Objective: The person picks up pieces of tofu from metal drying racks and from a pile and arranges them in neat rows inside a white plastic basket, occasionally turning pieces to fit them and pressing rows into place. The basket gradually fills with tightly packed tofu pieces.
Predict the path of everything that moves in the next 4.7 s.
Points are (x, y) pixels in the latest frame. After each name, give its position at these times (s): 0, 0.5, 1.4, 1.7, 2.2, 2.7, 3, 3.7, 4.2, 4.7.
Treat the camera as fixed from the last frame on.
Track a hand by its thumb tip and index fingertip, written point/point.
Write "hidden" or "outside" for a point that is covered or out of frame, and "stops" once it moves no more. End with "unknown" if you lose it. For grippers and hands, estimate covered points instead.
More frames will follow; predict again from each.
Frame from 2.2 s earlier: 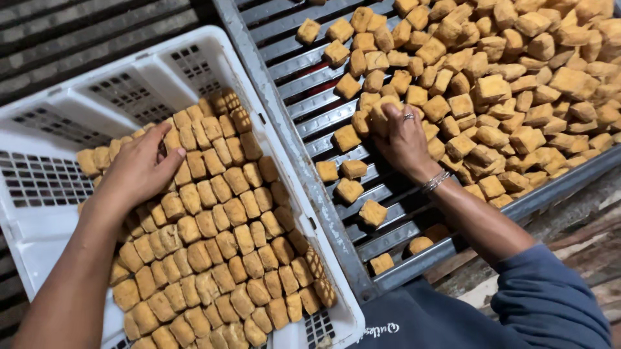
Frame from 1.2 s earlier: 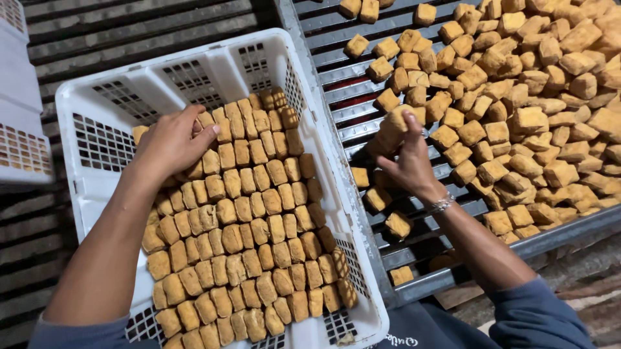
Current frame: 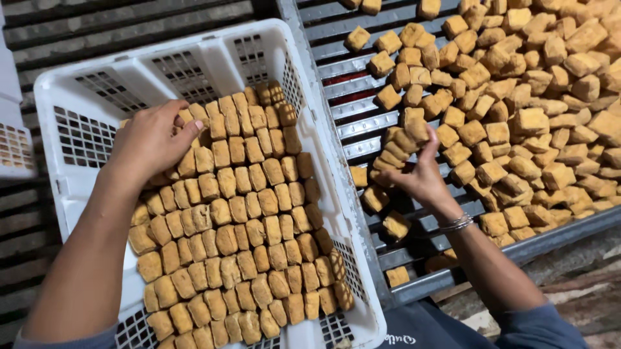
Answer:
stack of fried tofu pieces: (400, 147) (197, 63) (158, 134) (156, 126) stops
stack of fried tofu pieces: hidden hidden hidden hidden hidden (427, 168) (451, 166) (446, 188) (437, 168) (413, 175)
left hand: (201, 124)/(185, 104) (69, 44)/(82, 47) (153, 109)/(151, 137) (140, 113)/(127, 129) (154, 98)/(129, 104) (153, 81)/(133, 89) (154, 84)/(135, 92) (165, 90)/(146, 95) (161, 97)/(139, 100) (160, 103)/(134, 101)
right hand: (381, 175)/(427, 124) (222, 117)/(189, 28) (178, 139)/(166, 136) (293, 60)/(267, 53) (388, 161)/(392, 137) (431, 165)/(427, 149) (461, 167)/(453, 154) (450, 206)/(450, 185) (431, 188)/(440, 169) (404, 197)/(425, 167)

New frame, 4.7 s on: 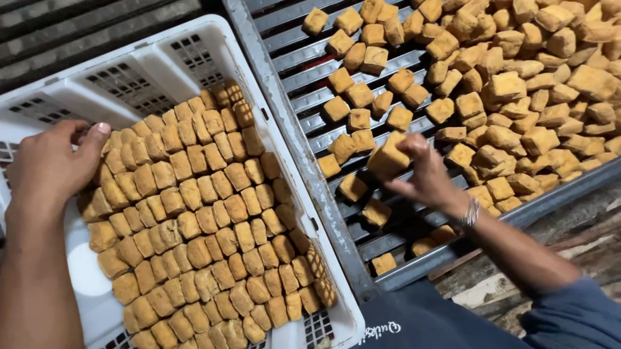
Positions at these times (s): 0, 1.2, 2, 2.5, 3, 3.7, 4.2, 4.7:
stack of fried tofu pieces: (389, 157) (389, 124) (176, 81) (214, 92) (192, 97) stops
stack of fried tofu pieces: hidden hidden hidden hidden hidden (337, 154) (340, 148) (409, 105)
left hand: (111, 119)/(85, 120) (125, 126)/(104, 125) (130, 83)/(132, 65) (169, 86)/(173, 88) (168, 102)/(166, 89) (165, 108)/(157, 89) stops
right hand: (384, 181)/(400, 147) (373, 149)/(394, 115) (207, 93)/(162, 73) (214, 88)/(199, 86) (262, 108)/(232, 100) (338, 166)/(345, 151) (335, 162)/(346, 136) (398, 123)/(409, 95)

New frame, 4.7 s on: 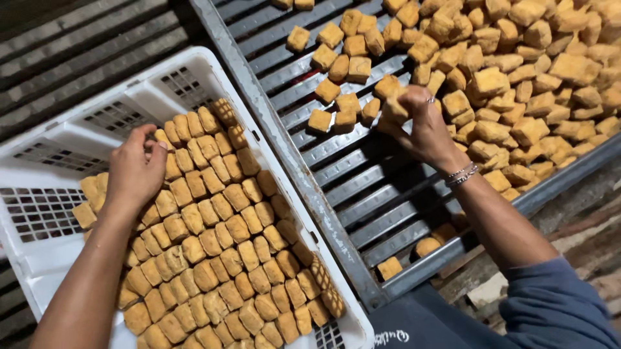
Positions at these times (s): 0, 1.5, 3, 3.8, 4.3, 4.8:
stack of fried tofu pieces: (398, 109) (392, 16) (75, 173) (98, 167) (115, 161) (115, 161)
left hand: (166, 136)/(155, 119) (162, 143)/(151, 127) (233, 159)/(221, 154) (71, 138)/(92, 159) (102, 157)/(94, 165) (115, 163)/(96, 168)
right hand: (389, 127)/(396, 100) (365, 38)/outside (119, 152)/(70, 178) (136, 154)/(105, 154) outside (338, 143)/(329, 102)

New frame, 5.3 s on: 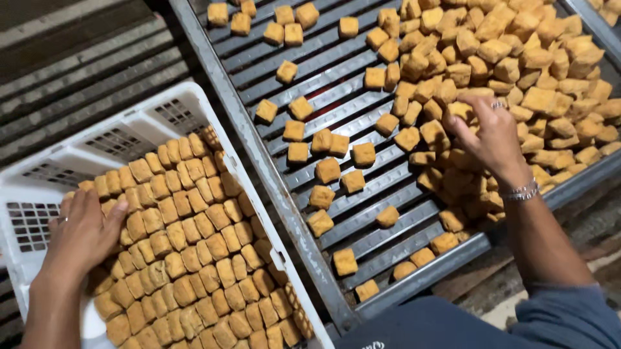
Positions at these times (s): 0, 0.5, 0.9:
left hand: (129, 199)/(93, 186) (80, 253)/(17, 239) (79, 250)/(37, 243)
right hand: (448, 120)/(457, 102) (409, 122)/(426, 93) (398, 160)/(415, 115)

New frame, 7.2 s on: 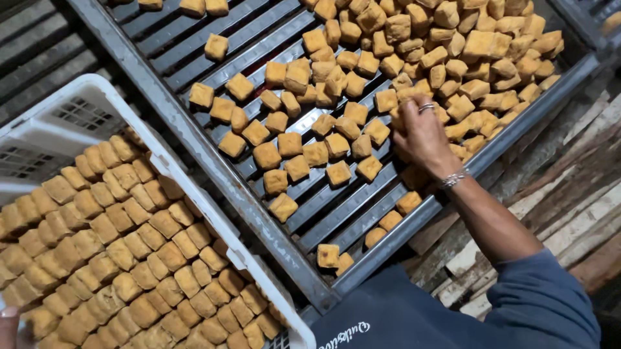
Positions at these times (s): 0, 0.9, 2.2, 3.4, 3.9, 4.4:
stack of fried tofu pieces: (408, 105) (360, 97) (215, 233) outside stops
stack of fried tofu pieces: hidden hidden hidden hidden (366, 175) (388, 157)
right hand: (394, 132)/(404, 109) (358, 122)/(367, 83) (263, 269)/(196, 249) (302, 291)/(286, 280) (366, 199)/(365, 180) (384, 169)/(386, 147)

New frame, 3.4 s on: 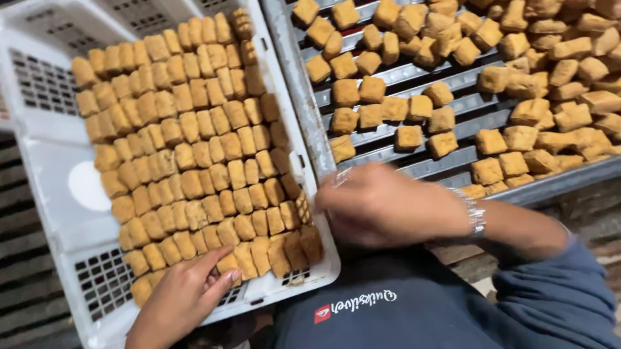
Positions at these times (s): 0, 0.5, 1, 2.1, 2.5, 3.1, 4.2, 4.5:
stack of fried tofu pieces: hidden (435, 155) (464, 147) (470, 100) (483, 78) (446, 77) (244, 144) (139, 295)
left hand: (236, 275)/(230, 248) (232, 278)/(220, 252) (234, 286)/(225, 256) (245, 295)/(236, 267) (244, 296)/(236, 269) (247, 285)/(238, 258) (256, 287)/(242, 275) (281, 310)/(250, 282)
right hand: (341, 229)/(330, 212) (424, 179)/(432, 160) (454, 159)/(468, 136) (432, 126)/(473, 90) (450, 96)/(501, 60) (426, 108)/(454, 60) (276, 201)/(235, 145) (192, 287)/(131, 298)

